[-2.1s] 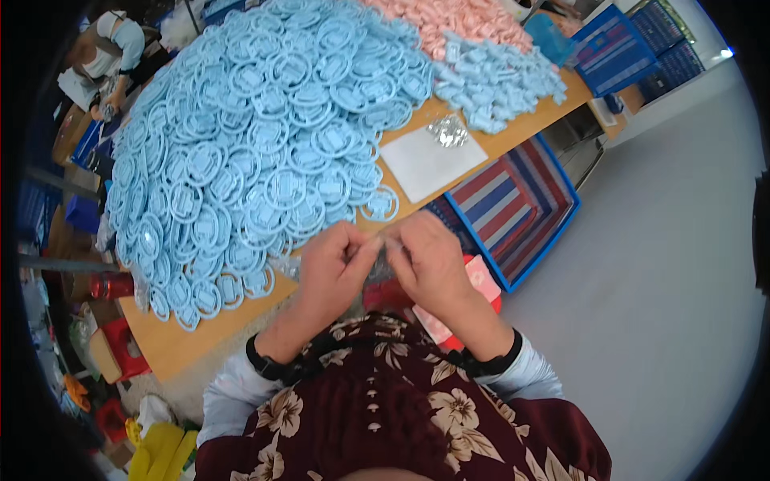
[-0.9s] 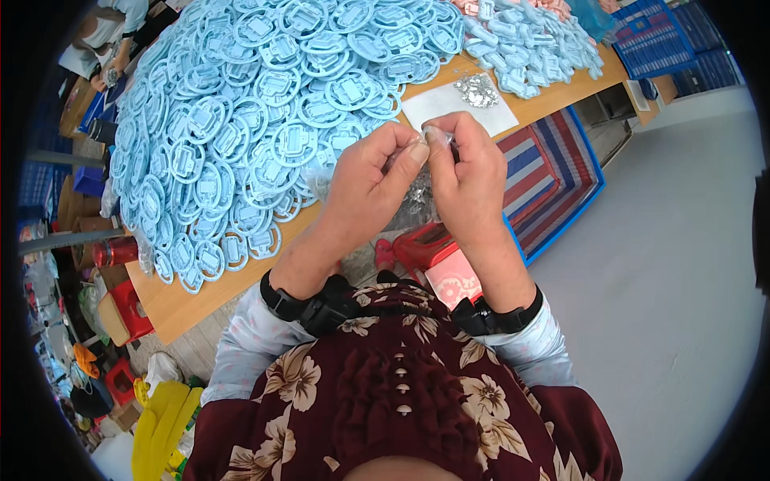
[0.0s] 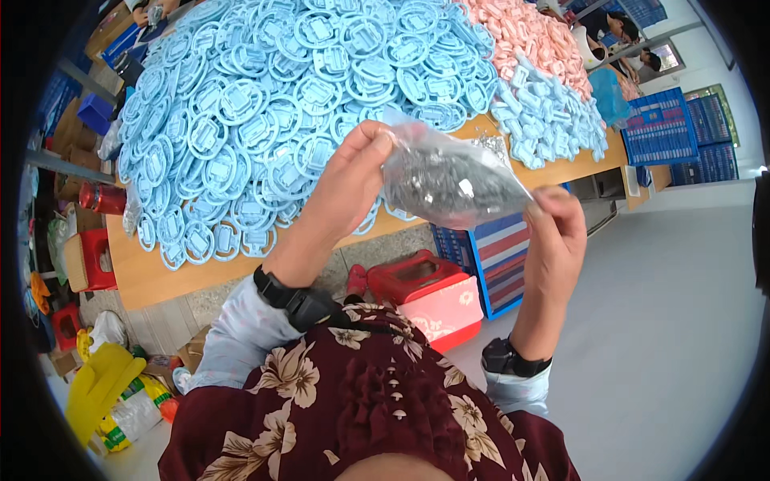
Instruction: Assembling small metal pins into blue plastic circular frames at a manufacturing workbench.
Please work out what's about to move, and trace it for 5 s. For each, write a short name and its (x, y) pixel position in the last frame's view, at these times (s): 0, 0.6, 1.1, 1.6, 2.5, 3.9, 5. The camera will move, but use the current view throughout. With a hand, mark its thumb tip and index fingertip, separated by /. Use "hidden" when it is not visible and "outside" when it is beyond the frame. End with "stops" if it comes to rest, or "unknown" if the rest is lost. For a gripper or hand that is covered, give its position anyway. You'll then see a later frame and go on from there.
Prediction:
clear plastic bag of small grey metal pins: (450, 180) (454, 219) (457, 248) (463, 244) (447, 196) (432, 172) (487, 143)
left hand: (384, 133)/(399, 135) (449, 176)/(455, 180) (460, 232)/(467, 227) (471, 224)/(467, 224) (450, 155)/(446, 161) (435, 140)/(428, 152) (488, 122)/(484, 124)
right hand: (529, 213)/(536, 203) (486, 203)/(493, 198) (470, 239)/(474, 231) (482, 229)/(489, 229) (469, 145)/(475, 148) (446, 145)/(453, 144) (493, 115)/(491, 106)

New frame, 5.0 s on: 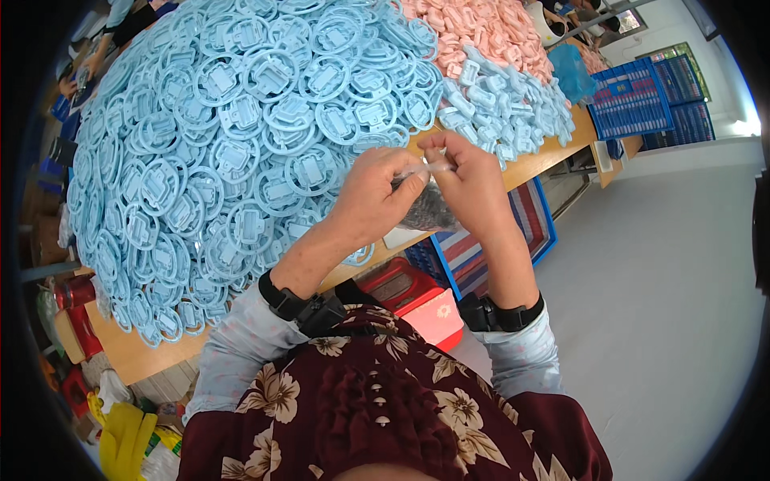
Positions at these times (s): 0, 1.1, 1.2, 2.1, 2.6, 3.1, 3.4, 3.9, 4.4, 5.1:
clear plastic bag of small grey metal pins: (425, 202) (421, 266) (416, 265) (393, 210) (373, 210) (392, 183) (377, 217) (374, 223) (399, 206) (406, 201)
left hand: (423, 178)/(419, 177) (432, 228)/(423, 235) (427, 221)/(414, 230) (376, 182)/(375, 189) (384, 213)/(365, 173) (376, 163)/(373, 167) (374, 192)/(352, 199) (370, 184)/(370, 193) (408, 221)/(395, 226) (376, 257)/(372, 172)
right hand: (431, 162)/(428, 148) (440, 219)/(440, 216) (438, 209)/(437, 207) (401, 148)/(394, 152) (409, 168)/(393, 177) (417, 176)/(406, 145) (403, 188)/(398, 164) (396, 175)/(388, 167) (414, 133)/(410, 136) (501, 153)/(489, 152)

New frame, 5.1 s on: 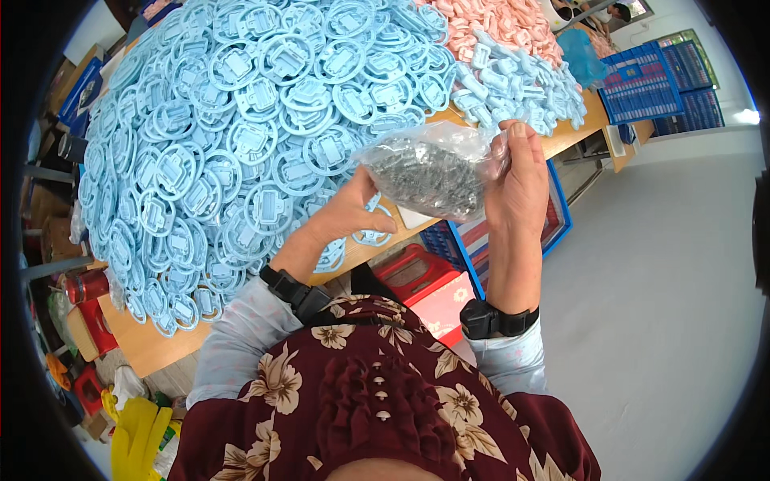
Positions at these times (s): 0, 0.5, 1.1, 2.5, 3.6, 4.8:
clear plastic bag of small grey metal pins: (428, 173) (416, 183) (403, 187) (399, 193) (403, 183) (402, 180)
left hand: (399, 230)/(392, 148) (399, 202)/(399, 175) (389, 206)/(387, 184) (409, 166)/(391, 164) (392, 166)/(393, 162) (405, 161)/(396, 140)
right hand: (520, 123)/(508, 123) (501, 146)/(492, 143) (454, 175)/(452, 160) (432, 189)/(425, 192) (438, 160)/(435, 158) (434, 157)/(427, 157)

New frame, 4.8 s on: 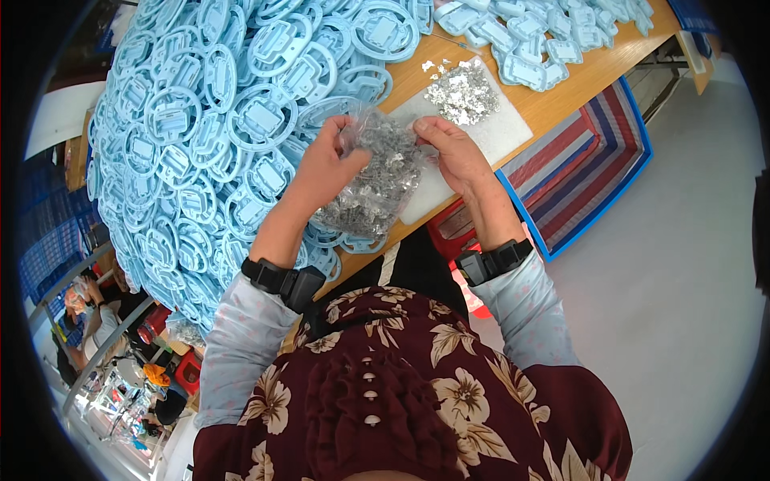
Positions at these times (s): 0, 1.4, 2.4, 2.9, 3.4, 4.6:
left hand: (368, 153)/(356, 119) (358, 120)/(369, 107) (350, 122)/(360, 106) (357, 123)/(367, 105) (353, 122)/(365, 105) (347, 128)/(355, 107)
right hand: (417, 126)/(410, 126) (406, 160)/(407, 124) (404, 155)/(410, 127) (394, 163)/(396, 128) (393, 159)/(394, 123) (401, 153)/(405, 120)

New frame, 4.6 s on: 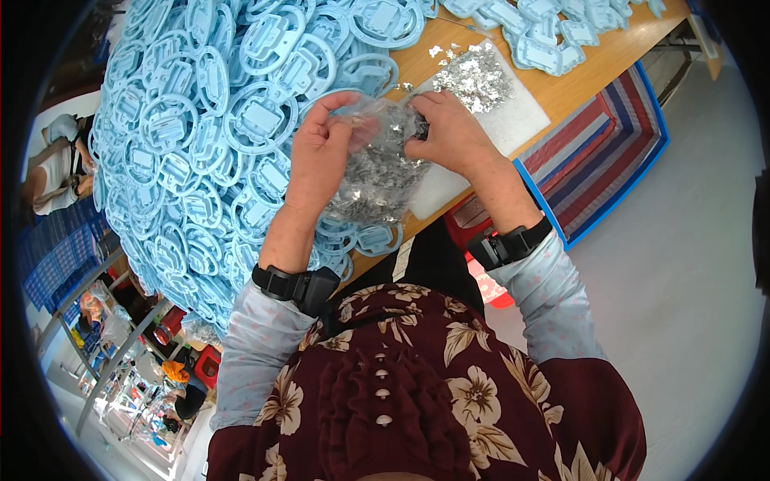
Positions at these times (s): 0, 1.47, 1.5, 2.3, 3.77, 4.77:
clear plastic bag of small grey metal pins: (375, 165) (365, 183) (365, 183) (369, 185) (375, 185) (383, 179)
left hand: (351, 122)/(358, 99) (391, 140)/(376, 141) (390, 138)/(374, 141) (398, 110)/(368, 133) (389, 98)/(372, 126) (370, 119)/(362, 146)
right hand: (412, 145)/(414, 109) (421, 140)/(427, 109) (419, 144)/(423, 112) (415, 163)/(412, 131) (413, 149)/(410, 124) (445, 157)/(434, 160)

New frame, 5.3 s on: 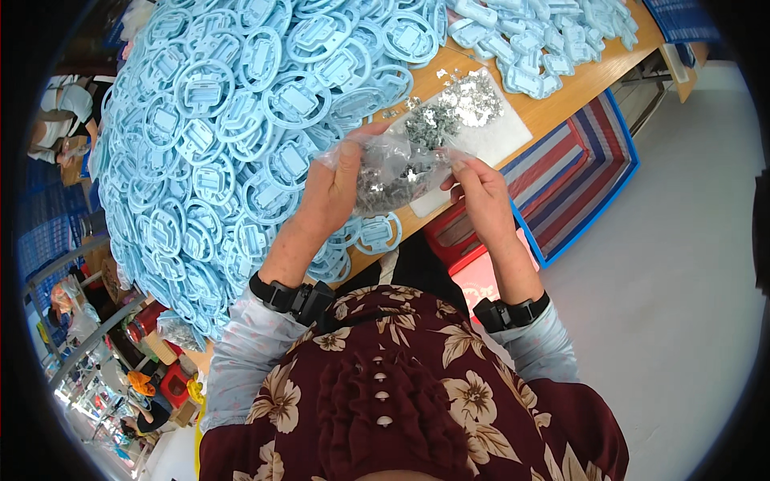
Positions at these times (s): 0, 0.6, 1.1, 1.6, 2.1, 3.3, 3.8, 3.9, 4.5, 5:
clear plastic bag of small grey metal pins: (387, 172) (367, 170) (368, 183) (387, 200) (209, 324) (195, 399) (171, 386) (172, 374) (151, 376) hidden
clear plastic bag of shiny silver metal pieces: (179, 331) (179, 331) (179, 331) (179, 331) (179, 331) (179, 331) (179, 331) (179, 331) (180, 335) (175, 358)
left hand: (355, 137)/(385, 129) (300, 158)/(339, 121) (284, 157)/(338, 113) (348, 170)/(389, 149) (129, 327)/(163, 307) (190, 382)/(190, 362) (167, 392)/(165, 381) (165, 385)/(164, 375) (148, 394)/(146, 385) (233, 352)/(208, 348)
right hand: (455, 166)/(441, 157) (446, 147)/(435, 134) (462, 161)/(460, 153) (471, 168)/(474, 176) (162, 287)/(166, 249) (180, 395)/(186, 392) (158, 381)/(157, 375) (155, 343)/(150, 333) (169, 325)/(172, 317) (162, 353)/(163, 347)

